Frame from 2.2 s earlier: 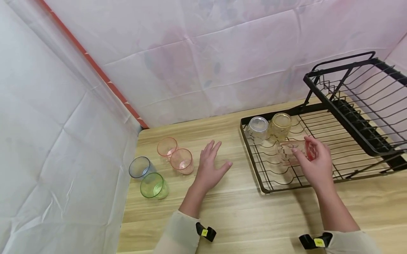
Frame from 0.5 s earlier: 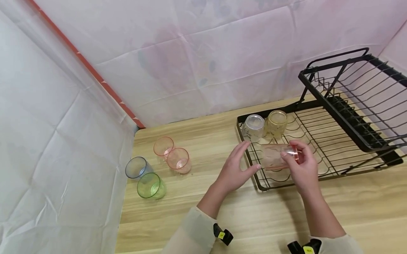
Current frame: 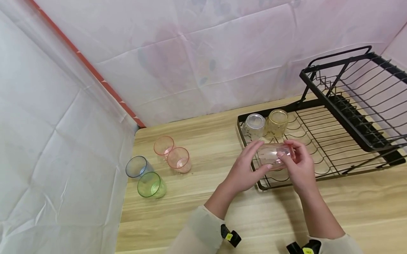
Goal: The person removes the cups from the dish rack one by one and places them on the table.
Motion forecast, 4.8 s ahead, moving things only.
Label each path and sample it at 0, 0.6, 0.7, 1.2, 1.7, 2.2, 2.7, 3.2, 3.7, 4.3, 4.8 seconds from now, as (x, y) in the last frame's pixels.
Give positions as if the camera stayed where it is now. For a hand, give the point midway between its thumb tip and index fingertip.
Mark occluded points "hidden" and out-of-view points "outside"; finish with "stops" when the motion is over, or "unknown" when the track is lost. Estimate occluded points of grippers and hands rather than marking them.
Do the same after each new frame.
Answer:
pink translucent cup: (275, 155) (275, 155) (276, 156) (275, 155) (280, 159) (283, 160) (281, 161) (275, 163) (269, 166) (256, 169) (241, 178)
left hand: (276, 153) (286, 152) (286, 152) (289, 154) (291, 161) (293, 162) (293, 164) (287, 165) (280, 167) (265, 170) (249, 169)
right hand: (290, 148) (294, 147) (293, 149) (290, 152) (289, 161) (291, 161) (290, 161) (283, 161) (277, 161) (263, 164) (252, 173)

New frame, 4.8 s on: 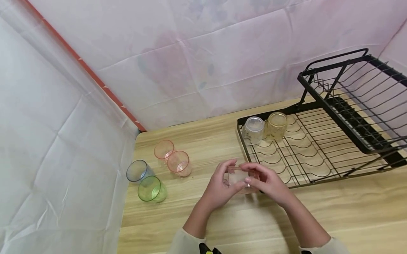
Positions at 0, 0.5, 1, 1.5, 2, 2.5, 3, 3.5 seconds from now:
pink translucent cup: (240, 181) (222, 186) (209, 182) (198, 182) hidden hidden hidden hidden
left hand: (249, 172) (238, 183) (227, 175) (216, 175) (204, 175) (197, 175) stops
right hand: (252, 175) (245, 178) (245, 177) (247, 172) (261, 148) (265, 126) (259, 124) (254, 126)

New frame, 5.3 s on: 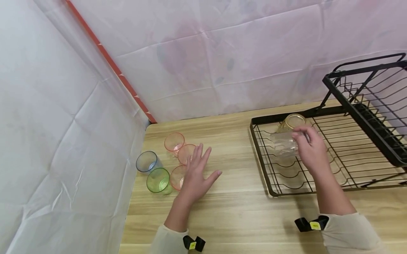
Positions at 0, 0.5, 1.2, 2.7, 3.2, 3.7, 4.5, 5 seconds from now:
clear colorless cup: (284, 144) (285, 148) (279, 157) (268, 159) (267, 159) (264, 159) (241, 155) (229, 154)
left hand: (222, 161) (255, 156) (279, 157) (278, 158) (277, 158) (274, 159) (254, 153) (247, 154)
right hand: (303, 131) (307, 136) (303, 145) (290, 146) (288, 145) (282, 146) (272, 143) (274, 142)

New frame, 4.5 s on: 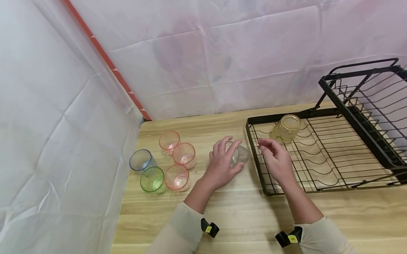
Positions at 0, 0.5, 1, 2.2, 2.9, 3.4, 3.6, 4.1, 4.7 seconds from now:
clear colorless cup: (237, 155) (226, 154) (218, 151) (210, 150) stops
left hand: (250, 153) (243, 153) (237, 151) (228, 151) (234, 146) (243, 144) (246, 144) (250, 143) (256, 141)
right hand: (268, 144) (270, 143) (277, 136) (283, 125) (286, 120) (289, 120) (289, 121) (291, 121) (291, 125)

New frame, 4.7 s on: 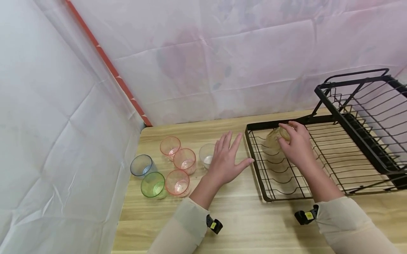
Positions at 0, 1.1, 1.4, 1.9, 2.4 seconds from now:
amber translucent cup: (278, 138) (264, 144) (259, 148) (250, 158) (233, 171)
right hand: (289, 130) (275, 137) (276, 138) (266, 150) (243, 172)

